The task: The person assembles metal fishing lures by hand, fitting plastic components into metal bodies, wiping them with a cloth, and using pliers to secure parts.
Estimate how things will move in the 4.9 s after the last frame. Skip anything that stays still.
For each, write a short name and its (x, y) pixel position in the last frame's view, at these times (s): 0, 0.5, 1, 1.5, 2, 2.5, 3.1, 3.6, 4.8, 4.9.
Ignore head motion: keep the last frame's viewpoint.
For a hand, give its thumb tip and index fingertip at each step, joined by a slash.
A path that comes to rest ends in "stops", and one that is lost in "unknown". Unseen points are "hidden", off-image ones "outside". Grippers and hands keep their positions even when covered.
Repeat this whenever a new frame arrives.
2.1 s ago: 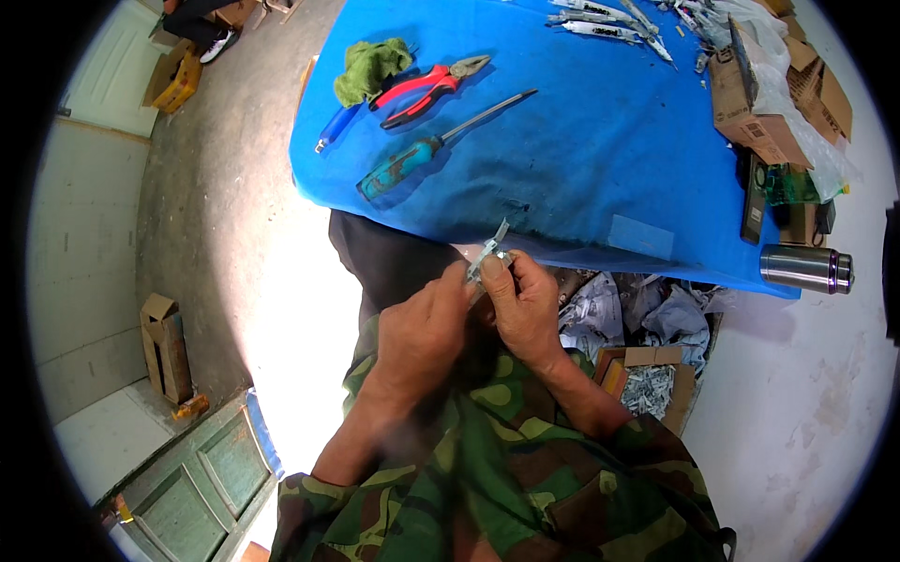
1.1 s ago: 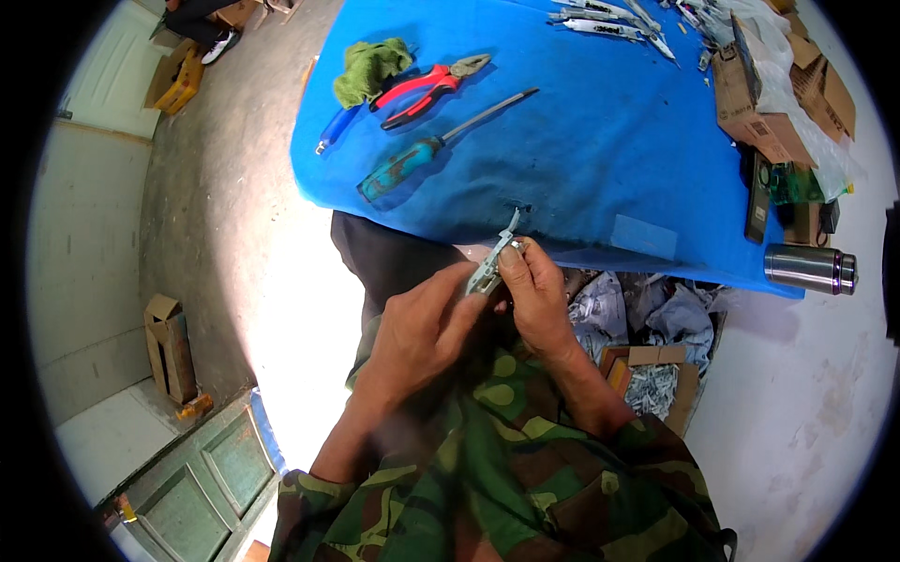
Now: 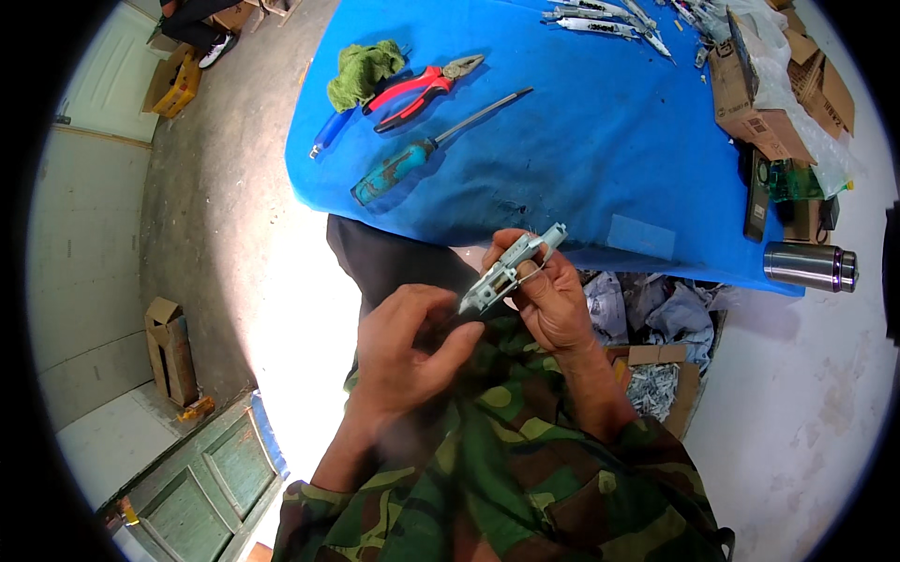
silver metal lure assembly: (510, 268) (508, 273) (500, 265) (547, 251) (558, 243) (551, 238) (531, 246) (507, 249) (523, 311) (523, 313)
red and black pliers: (430, 83) (430, 83) (430, 83) (430, 83) (425, 86) (423, 175) (341, 277) (436, 305) (420, 348) (420, 349)
left hand: (475, 329)/(452, 303) (488, 321)/(470, 287) (482, 310)/(451, 273) (405, 132)/(392, 110) (414, 112)/(399, 105) (385, 227)/(425, 184) (373, 319)/(405, 297) (442, 351)/(444, 305) (421, 376)/(421, 340) (421, 379)/(422, 344)
right hand: (522, 263)/(499, 233) (509, 277)/(486, 246) (498, 276)/(494, 239) (551, 244)/(543, 218) (564, 237)/(554, 209) (551, 239)/(555, 207) (523, 259)/(537, 225) (495, 270)/(514, 230) (530, 312)/(509, 269) (531, 314)/(510, 271)

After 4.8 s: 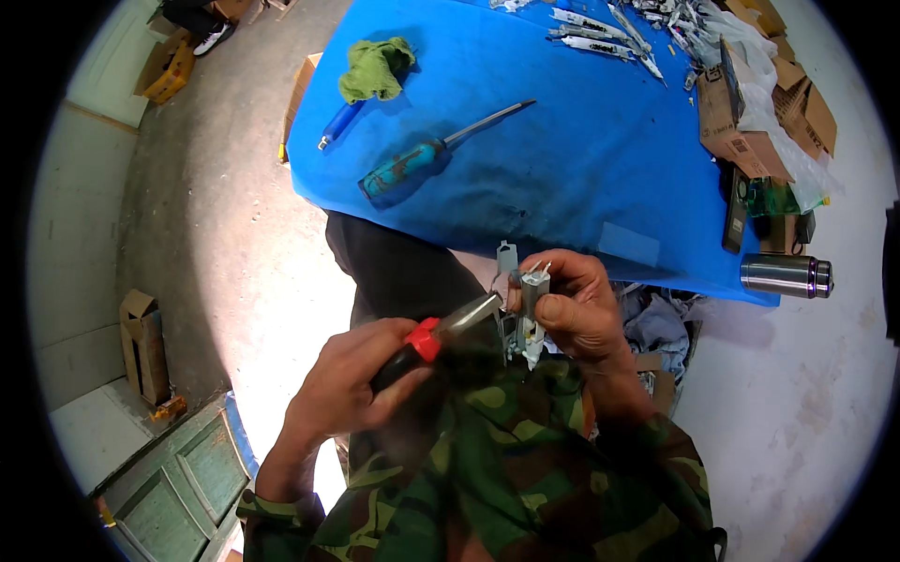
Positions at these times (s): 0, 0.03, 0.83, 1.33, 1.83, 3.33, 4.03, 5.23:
silver metal lure assembly: (526, 306) (526, 308) (487, 263) (492, 271) (492, 272) (498, 285) (496, 281) (508, 286)
red and black pliers: (426, 340) (427, 341) (429, 321) (427, 331) (421, 336) (420, 345) (418, 340) (426, 335)
left hand: (421, 371)/(423, 335) (422, 374)/(424, 338) (431, 357)/(426, 317) (426, 361)/(418, 332) (416, 369)/(410, 342) (413, 375)/(397, 358) (407, 374)/(396, 355) (417, 371)/(407, 347)
right hand: (533, 307)/(513, 266) (534, 309)/(514, 268) (487, 294)/(493, 260) (502, 291)/(498, 263) (508, 278)/(485, 263) (504, 273)/(493, 292) (498, 270)/(486, 261) (512, 278)/(506, 252)

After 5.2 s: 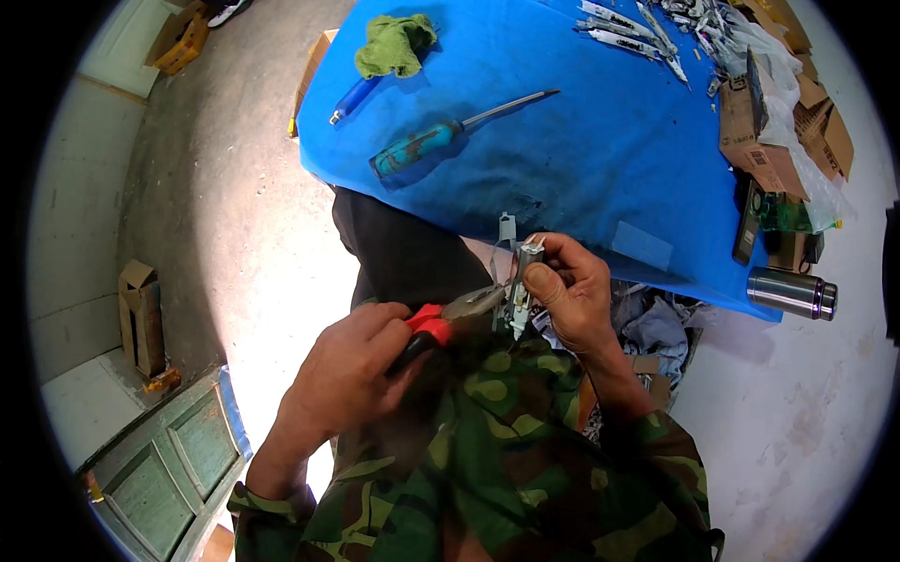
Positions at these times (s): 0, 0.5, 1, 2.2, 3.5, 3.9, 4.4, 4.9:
silver metal lure assembly: (517, 278) (504, 258) (517, 273) (503, 246) (505, 251) (506, 252) (496, 260) (500, 260)
red and black pliers: (430, 325) (433, 305) (431, 321) (429, 304) (423, 310) (419, 296) (429, 293) (437, 291)
left hand: (417, 360)/(409, 335) (404, 346)/(402, 332) (412, 357)/(404, 336) (411, 344)/(402, 322) (409, 351)/(406, 320) (419, 338)/(417, 299) (428, 328)/(423, 298) (437, 328)/(423, 293)
right hand: (523, 271)/(517, 243) (498, 254)/(509, 237) (515, 265)/(513, 242) (501, 270)/(507, 261) (515, 267)/(507, 283) (510, 271)/(506, 281) (498, 284)/(506, 289) (501, 285)/(513, 285)

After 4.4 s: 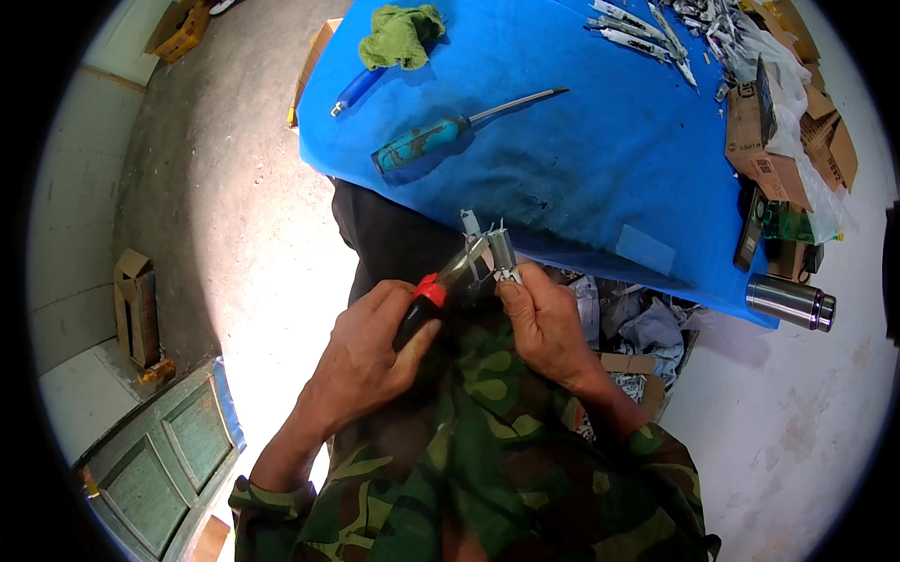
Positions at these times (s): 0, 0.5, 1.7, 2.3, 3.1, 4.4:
silver metal lure assembly: (499, 260) (504, 260) (505, 263) (499, 266) (508, 270) (518, 281)
red and black pliers: (430, 292) (439, 291) (445, 297) (444, 297) (445, 294) (466, 316)
left hand: (428, 328)/(424, 298) (438, 328)/(424, 293) (451, 332)/(441, 286) (450, 329)/(441, 281) (441, 320)/(441, 280) (476, 344)/(479, 345)
right hand: (502, 285)/(509, 290) (504, 287)/(516, 286) (507, 286)/(512, 292) (499, 292)/(508, 295) (520, 266)/(509, 271) (535, 234)/(515, 276)

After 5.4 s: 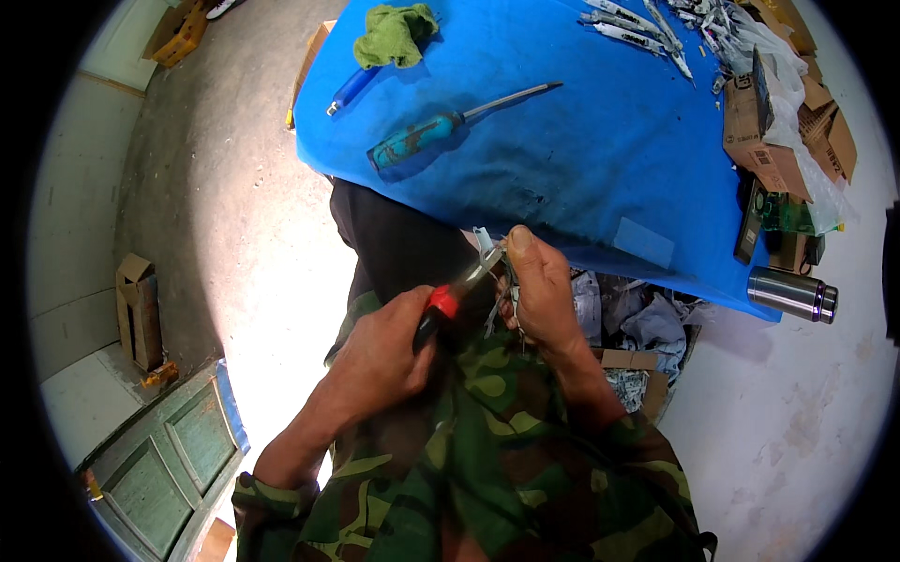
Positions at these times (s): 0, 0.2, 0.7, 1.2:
left hand: (431, 335)/(433, 293) (447, 347)/(449, 327) (438, 336)/(439, 308) (440, 348)/(437, 299)
right hand: (517, 226)/(491, 266) (518, 229)/(497, 268) (505, 226)/(495, 269) (497, 236)/(493, 266)

